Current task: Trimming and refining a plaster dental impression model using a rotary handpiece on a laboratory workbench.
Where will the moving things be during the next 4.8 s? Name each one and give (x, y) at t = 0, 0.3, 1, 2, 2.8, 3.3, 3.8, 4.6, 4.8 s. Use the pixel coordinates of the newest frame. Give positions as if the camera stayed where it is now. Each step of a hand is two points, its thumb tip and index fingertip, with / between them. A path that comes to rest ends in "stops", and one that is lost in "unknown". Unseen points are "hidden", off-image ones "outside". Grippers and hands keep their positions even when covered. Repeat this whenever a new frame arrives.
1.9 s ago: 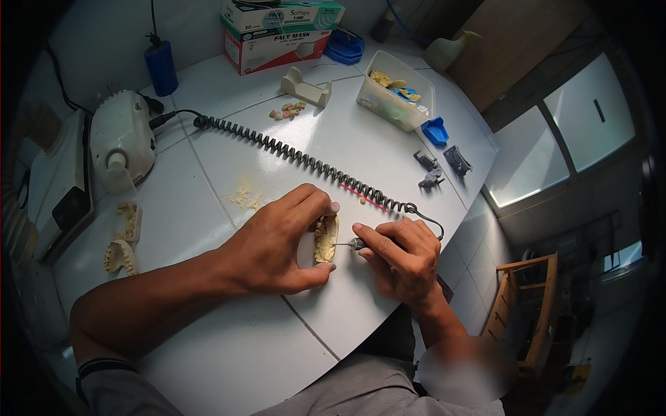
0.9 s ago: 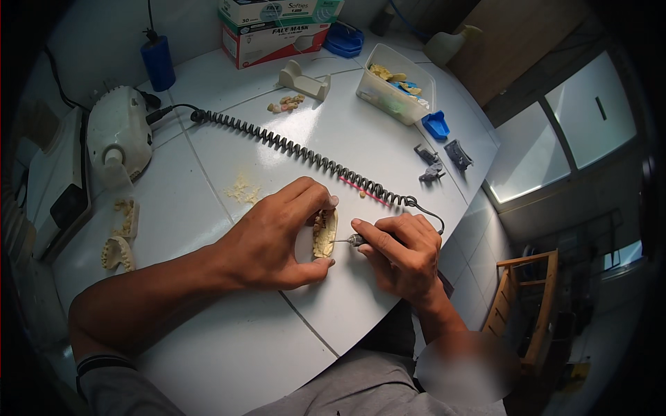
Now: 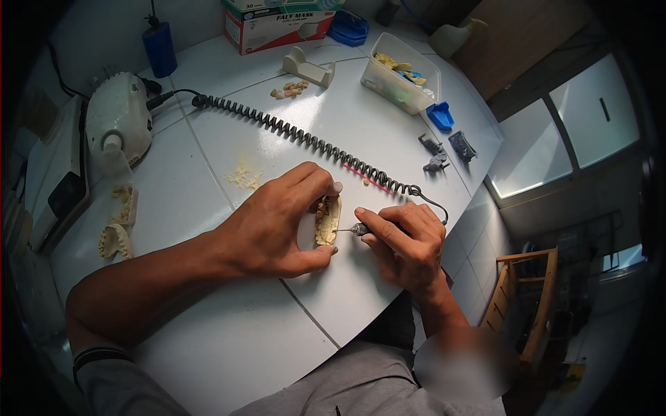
rotary handpiece with coiled cord: (366, 229) (367, 229) (372, 214) (367, 226) (367, 227) stops
right hand: (359, 235)/(359, 210) (359, 234)/(359, 210) (364, 224)/(367, 195) (363, 230)/(363, 203) (359, 235)/(359, 209) (356, 239)/(356, 211) (360, 236)/(361, 208) (358, 239)/(359, 211) (358, 240)/(358, 213)

